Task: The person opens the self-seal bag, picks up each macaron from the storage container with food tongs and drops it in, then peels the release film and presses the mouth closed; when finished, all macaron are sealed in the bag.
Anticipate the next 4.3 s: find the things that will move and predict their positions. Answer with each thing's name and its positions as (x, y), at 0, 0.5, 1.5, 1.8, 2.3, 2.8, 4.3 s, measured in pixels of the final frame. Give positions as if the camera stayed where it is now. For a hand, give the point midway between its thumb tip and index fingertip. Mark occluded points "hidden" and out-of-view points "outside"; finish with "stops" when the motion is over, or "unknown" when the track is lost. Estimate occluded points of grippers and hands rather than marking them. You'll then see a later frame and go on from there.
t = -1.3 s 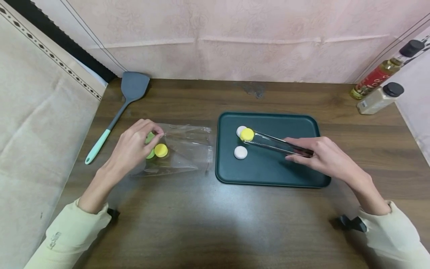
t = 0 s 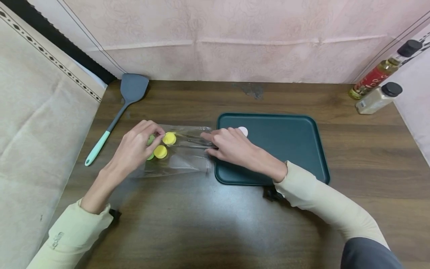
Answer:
metal food tongs: (204, 142) (197, 141) (231, 149) (271, 156) (277, 165) (275, 162) (215, 152)
white macaron: (240, 153) (240, 153) (240, 153) (240, 153) (240, 153) (238, 151) (180, 150)
right hand: (201, 143) (193, 143) (234, 153) (268, 160) (276, 169) (272, 165) (212, 153)

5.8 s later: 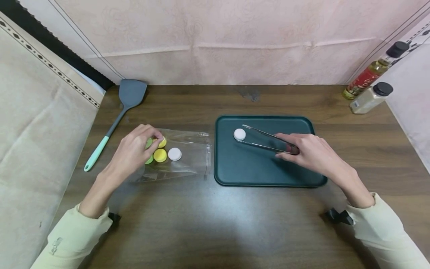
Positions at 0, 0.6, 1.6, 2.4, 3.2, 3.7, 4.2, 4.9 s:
metal food tongs: (275, 143) (274, 145) (240, 151) (209, 146) (213, 147) (252, 152) (340, 145) (350, 156)
white macaron: (240, 134) (240, 135) (203, 148) (178, 139) (174, 142) stops
right hand: (274, 146) (270, 148) (239, 153) (207, 146) (212, 146) (255, 155) (336, 149) (349, 161)

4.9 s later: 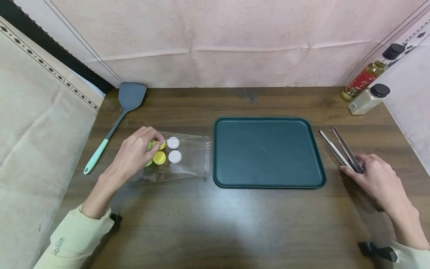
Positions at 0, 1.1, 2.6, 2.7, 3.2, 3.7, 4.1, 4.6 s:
metal food tongs: (348, 157) hidden (352, 170) stops
clear self-seal plastic bag: (173, 157) (172, 158) (174, 158) (173, 159) (173, 158) (178, 166) (204, 171) (224, 174)
yellow macaron: (161, 145) (161, 145) hidden hidden (160, 148) (171, 160) (188, 172) (204, 187)
white macaron: (175, 157) (175, 157) (175, 157) (175, 157) (175, 158) (186, 166) (208, 173) (238, 189)
white macaron: (173, 143) (173, 143) (173, 143) (173, 143) (173, 146) (177, 154) (189, 164) (202, 179)
left hand: (161, 143) (160, 144) (196, 137) (195, 138) (191, 132) (180, 133) (184, 141) (196, 151)

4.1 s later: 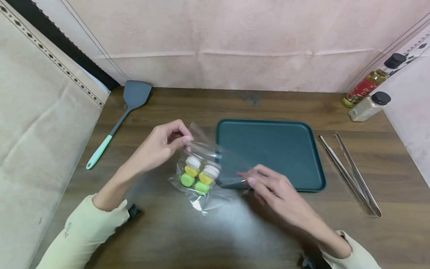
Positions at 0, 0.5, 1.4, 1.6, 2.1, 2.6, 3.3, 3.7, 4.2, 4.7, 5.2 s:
clear self-seal plastic bag: (207, 170) (226, 174) (230, 176) (230, 176) (221, 182) (217, 185) (216, 190) stops
yellow macaron: (191, 170) (207, 186) (211, 190) (211, 190) (211, 191) (211, 192) hidden hidden hidden hidden hidden
white macaron: (211, 172) (240, 189) (244, 186) (244, 185) hidden hidden hidden hidden hidden hidden hidden
white macaron: (193, 162) (206, 177) (212, 182) (212, 182) (211, 184) (211, 185) (211, 186) (211, 187) (212, 188) (213, 189) (215, 194)
left hand: (189, 140) (200, 150) (210, 155) (210, 155) (209, 161) (210, 166) (207, 170) (207, 171) (206, 173) stops
right hand: (241, 180) (267, 173) (274, 167) (274, 165) (225, 167) (211, 160) (208, 165) (208, 164) (206, 164) (208, 163) (212, 158)

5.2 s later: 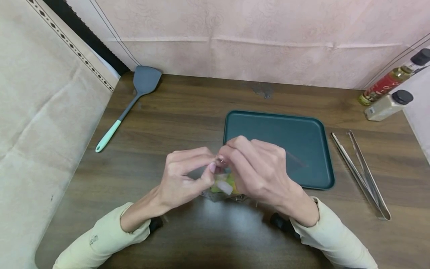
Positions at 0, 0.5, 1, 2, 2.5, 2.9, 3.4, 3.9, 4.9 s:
clear self-seal plastic bag: (226, 182) (225, 183) (225, 183) (230, 177) (234, 173) (237, 172) stops
white macaron: (225, 187) (231, 187) (231, 185) (230, 187) (231, 185) (230, 183) (230, 177) stops
thin clear release film strip: hidden hidden hidden (225, 151) (243, 147) (270, 135) (309, 124) (327, 128) (335, 131)
left hand: (217, 166) (215, 165) (216, 166) (219, 164) (217, 161) (212, 159) (205, 153) stops
right hand: (223, 150) (216, 160) (217, 155) (232, 142) (260, 133) (297, 121) (341, 111) (367, 115) (372, 123)

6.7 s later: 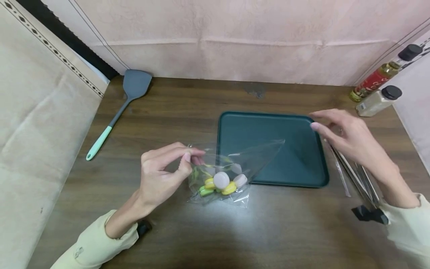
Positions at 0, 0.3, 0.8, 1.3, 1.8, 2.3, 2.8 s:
left hand: (195, 154) (194, 153) (194, 152) (190, 151) (189, 162) (190, 156) (197, 153)
right hand: (310, 123) (265, 150) (259, 149) (262, 151) (267, 164) stops

